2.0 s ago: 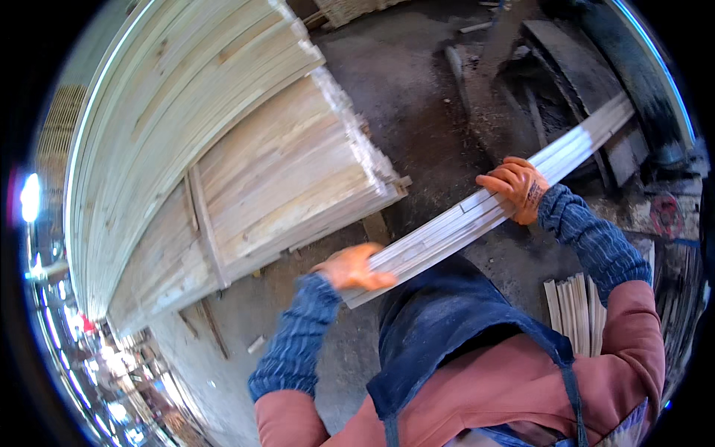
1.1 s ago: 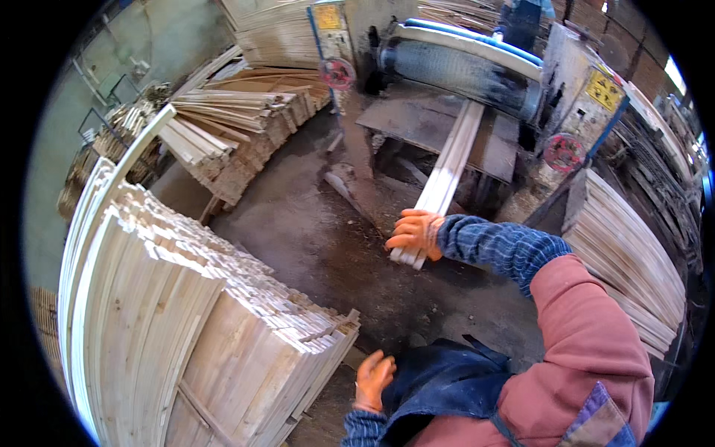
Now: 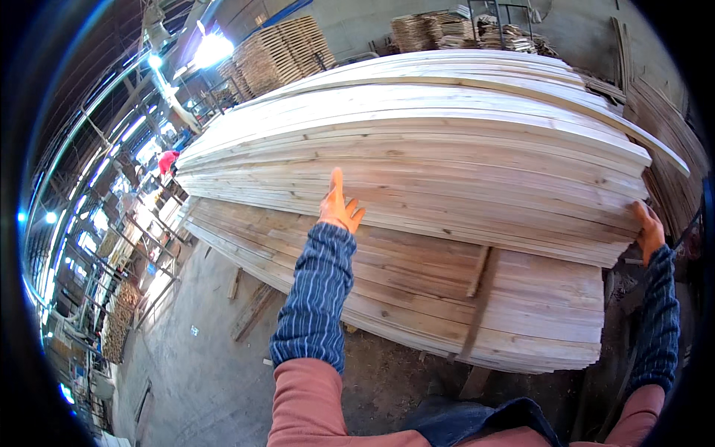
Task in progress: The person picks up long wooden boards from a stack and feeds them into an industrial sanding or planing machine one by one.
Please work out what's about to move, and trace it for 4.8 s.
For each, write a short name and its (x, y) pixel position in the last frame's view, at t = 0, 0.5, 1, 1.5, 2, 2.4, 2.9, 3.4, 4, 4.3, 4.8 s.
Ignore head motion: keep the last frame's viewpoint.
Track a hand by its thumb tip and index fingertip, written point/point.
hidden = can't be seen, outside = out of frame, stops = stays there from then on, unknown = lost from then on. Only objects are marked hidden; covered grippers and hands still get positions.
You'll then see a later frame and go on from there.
bundle of long pale wooden boards: (385, 184) (363, 189) (327, 269) (368, 296) (556, 378) (576, 391) (590, 392) (589, 389) (582, 394) (554, 399) (569, 401)
left hand: (335, 168)/(337, 186) (326, 168)/(338, 176) (458, 328)/(467, 316) (360, 310)/(367, 268) (332, 327)/(348, 300) (385, 384)/(393, 359) (470, 412)/(481, 382) (387, 403)/(392, 365) (491, 412)/(505, 378) (466, 415)/(480, 376) (482, 418)/(495, 383)
right hand: (640, 203)/(632, 199) (642, 215)/(645, 206) (370, 301)/(374, 286) (540, 370)/(537, 316) (598, 400)/(602, 353) (605, 399)/(606, 362) (539, 406)/(541, 391) (569, 406)/(564, 379) (552, 397)/(554, 374) (589, 410)/(588, 381) (570, 415)/(567, 386)

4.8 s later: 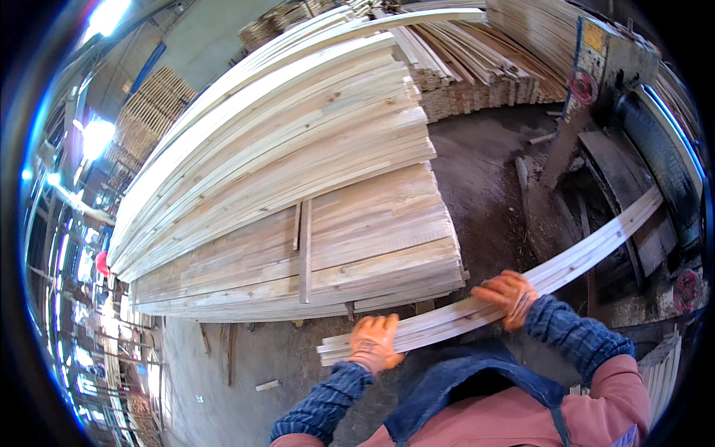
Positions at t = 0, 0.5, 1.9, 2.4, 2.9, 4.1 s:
bundle of long pale wooden boards: (492, 304) (550, 288) hidden hidden hidden hidden
bundle of long pale wooden boards: hidden hidden (213, 287) (260, 295) (420, 283) (432, 320)
left hand: (401, 354)/(395, 317) (351, 286)/(340, 267) (309, 289)/(330, 276) (243, 307)/(235, 270) (260, 336)/(253, 300) (367, 354)/(354, 317)
right hand: (506, 318)/(477, 291) (538, 315)/(519, 288) (253, 298)/(250, 268) (462, 286)/(427, 241) (524, 295)/(488, 260) (549, 284)/(530, 263)

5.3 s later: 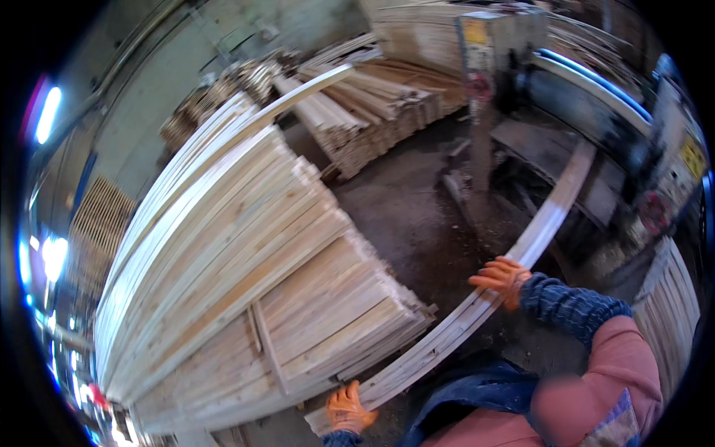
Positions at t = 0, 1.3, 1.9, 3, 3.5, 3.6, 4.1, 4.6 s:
bundle of long pale wooden boards: (475, 311) (554, 177) (554, 177) hidden hidden hidden hidden hidden
bundle of long pale wooden boards: hidden hidden (172, 303) (169, 330) (191, 392) (199, 394) (201, 395) (289, 367)
left hand: (376, 410)/(355, 384) (184, 339)/(180, 330) (143, 313)/(163, 321) (142, 329)/(155, 325) (191, 383)/(194, 373) (214, 378)/(220, 361) (243, 402)/(236, 377) (222, 410)/(206, 386)
right hand: (506, 305)/(473, 281) (302, 142)/(309, 126) (327, 128)/(341, 113) (323, 158)/(340, 162) (205, 349)/(212, 326) (194, 391)/(201, 370) (280, 375)/(245, 353) (450, 289)/(402, 266)

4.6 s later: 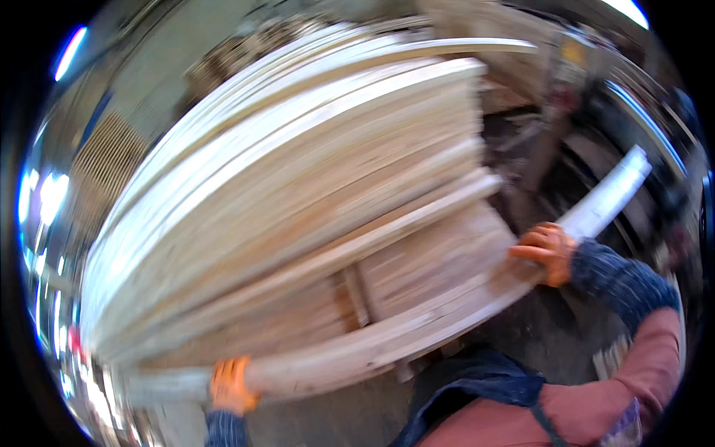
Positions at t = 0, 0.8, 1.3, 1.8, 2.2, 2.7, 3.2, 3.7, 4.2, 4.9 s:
bundle of long pale wooden boards: (380, 344) (557, 297) (546, 324) (525, 341) (517, 351) (511, 352) (554, 304) (609, 268) (600, 267) (600, 267)
bundle of long pale wooden boards: (318, 266) (318, 266) (318, 266) (318, 266) (318, 266) (318, 266) (318, 266) (318, 266) (318, 266) (262, 350)
left hand: (264, 390)/(247, 361) (404, 398)/(397, 381) (484, 372)/(469, 342) (410, 406)/(396, 381) (479, 366)/(464, 334) (394, 407)/(371, 381) (456, 374)/(442, 347) (508, 342)/(498, 318) (351, 368)/(324, 356) (244, 337)/(244, 341)
right hand: (540, 279)/(511, 251) (565, 283)/(541, 259) (532, 326)/(505, 315) (568, 284)/(549, 264) (522, 331)/(493, 317) (562, 292)/(536, 278) (546, 309)/(520, 290) (542, 317)/(522, 300) (551, 242)/(544, 217) (505, 236)/(497, 231)

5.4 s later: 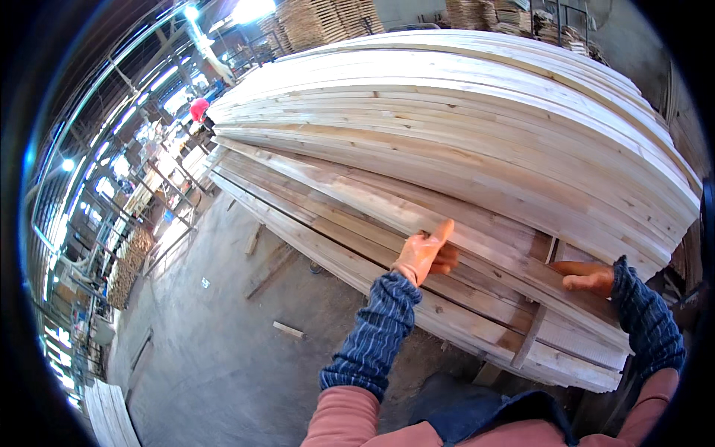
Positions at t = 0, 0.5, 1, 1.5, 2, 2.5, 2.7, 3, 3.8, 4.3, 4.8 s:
bundle of long pale wooden boards: (402, 218) (410, 215) (409, 231) (451, 300) (558, 393) (570, 368) (565, 331) (573, 316) (598, 327) (586, 325) (579, 325)
left hand: (449, 221)/(445, 244) (414, 216)/(418, 220) (512, 300)/(514, 302) (392, 278)/(416, 232) (399, 348)/(431, 308) (438, 370)/(460, 326) (450, 362)/(475, 317) (460, 342)/(489, 295) (476, 305)/(508, 263) (455, 301)/(482, 255) (431, 286)/(448, 241)
right hand: (553, 300)/(548, 270) (541, 302)/(543, 269) (557, 334)/(545, 271) (633, 399)/(650, 363) (634, 425)/(647, 390) (642, 410)/(655, 375) (641, 392)/(652, 355) (643, 378)/(653, 342) (589, 359)/(607, 318) (589, 358)/(604, 323) (591, 361)/(603, 325)

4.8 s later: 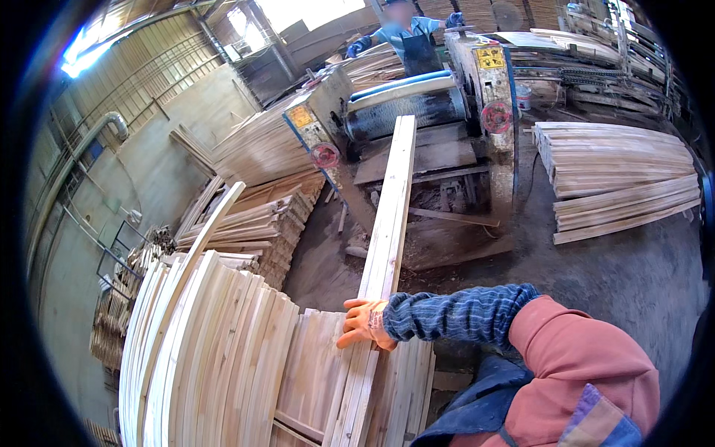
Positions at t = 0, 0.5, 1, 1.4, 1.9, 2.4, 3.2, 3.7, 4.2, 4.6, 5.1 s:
bundle of long pale wooden boards: (366, 330) (366, 334) (367, 334) (367, 333) (365, 335) (367, 342) (437, 289) (451, 309) (448, 339) (445, 336) (446, 309)
left hand: outside outside outside outside outside outside (437, 432)/(421, 428) (471, 327)/(434, 325) (463, 419)/(426, 420) (465, 348)/(423, 346) (463, 426)/(424, 426)
right hand: (383, 341)/(344, 345) (386, 341)/(344, 344) (386, 340)/(344, 345) (387, 340)/(342, 343) (385, 340)/(344, 344) (388, 342)/(349, 345) (448, 249)/(414, 251) (466, 290)/(433, 312) (453, 244)/(425, 253) (458, 292)/(428, 309) (454, 245)/(425, 251)

